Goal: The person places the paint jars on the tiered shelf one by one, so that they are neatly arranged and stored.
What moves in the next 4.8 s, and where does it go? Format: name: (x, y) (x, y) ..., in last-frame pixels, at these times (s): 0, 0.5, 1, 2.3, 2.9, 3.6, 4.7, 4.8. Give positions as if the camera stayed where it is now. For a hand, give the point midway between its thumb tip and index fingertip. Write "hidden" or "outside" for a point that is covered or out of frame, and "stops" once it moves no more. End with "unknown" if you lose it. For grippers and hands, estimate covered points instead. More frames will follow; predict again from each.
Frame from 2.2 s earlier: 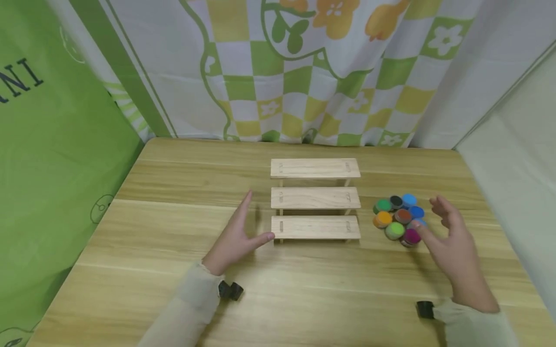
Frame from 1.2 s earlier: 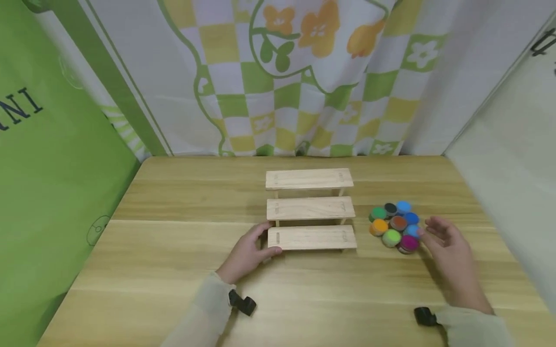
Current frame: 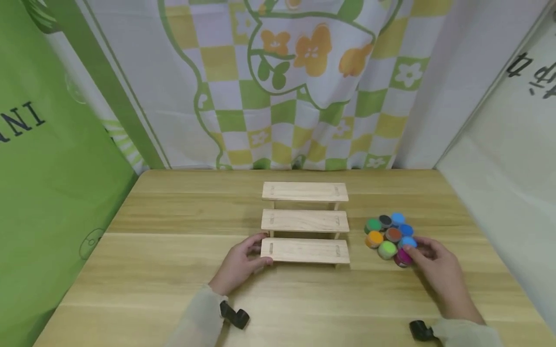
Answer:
light blue paint jar: (407, 243) (408, 243) (410, 241) (393, 218) (378, 201) (341, 193) (306, 191) (303, 191)
right hand: (412, 240) (409, 237) (412, 236) (393, 215) (378, 199) (342, 191) (307, 189) (303, 189)

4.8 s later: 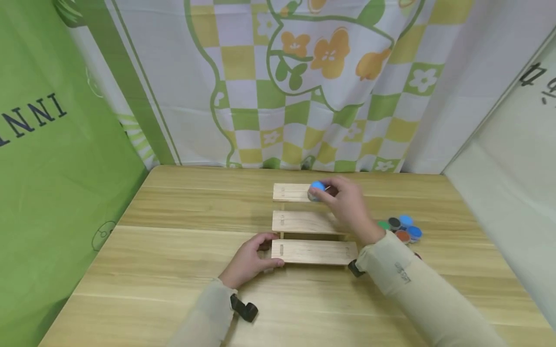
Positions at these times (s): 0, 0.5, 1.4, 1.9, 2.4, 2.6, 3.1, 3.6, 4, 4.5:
light blue paint jar: (316, 191) (304, 189) (289, 187) stops
right hand: (316, 189) (304, 187) (289, 186) (286, 185) (289, 187) (291, 187) (302, 190) (316, 191) (334, 194) (354, 201)

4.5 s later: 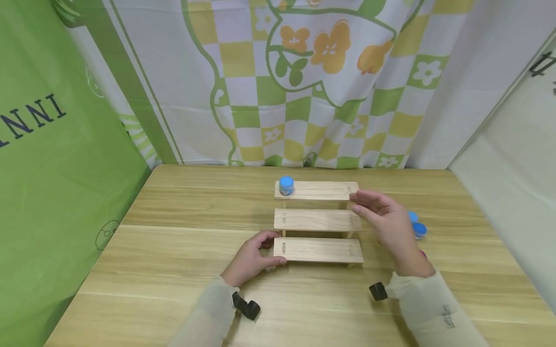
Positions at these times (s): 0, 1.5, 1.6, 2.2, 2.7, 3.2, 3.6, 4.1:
right hand: (357, 199) (413, 210) (415, 210) (421, 220) (420, 224) stops

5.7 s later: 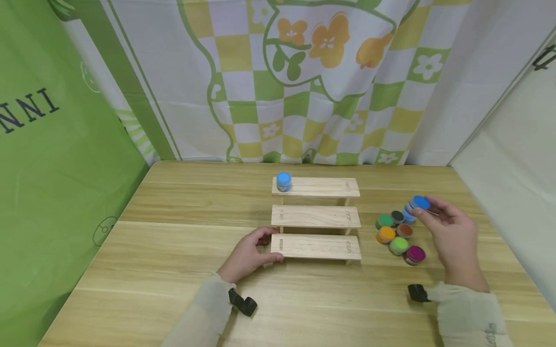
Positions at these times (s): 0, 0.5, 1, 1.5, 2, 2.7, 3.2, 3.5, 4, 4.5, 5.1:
dark blue paint jar: (418, 205) (405, 205) (390, 204) (379, 202) (364, 191) (343, 190) (330, 187) (324, 186) (319, 183) stops
right hand: (420, 204) (408, 204) (393, 203) (382, 199) (368, 191) (346, 188) (333, 185) (327, 184) (321, 182) stops

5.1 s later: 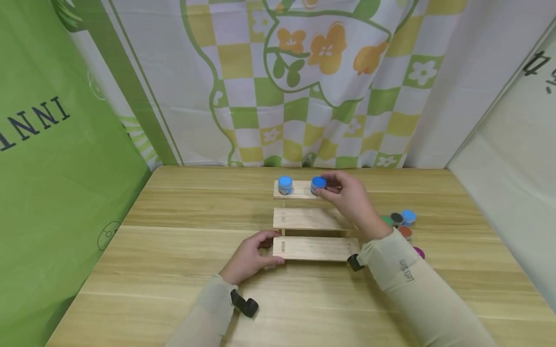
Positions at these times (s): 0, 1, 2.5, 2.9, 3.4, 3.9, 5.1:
right hand: (320, 184) (331, 189) (378, 198) (394, 197) (410, 197) (413, 203) (410, 212)

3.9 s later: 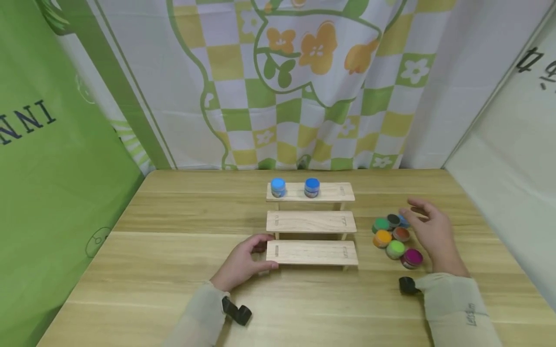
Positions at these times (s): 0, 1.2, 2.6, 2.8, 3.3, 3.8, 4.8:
light blue paint jar: (404, 220) (405, 218) (399, 196) (390, 198) (374, 198) (363, 199) (351, 191)
right hand: (408, 203) (406, 213) (401, 194) (393, 195) (378, 195) (367, 197) (353, 191)

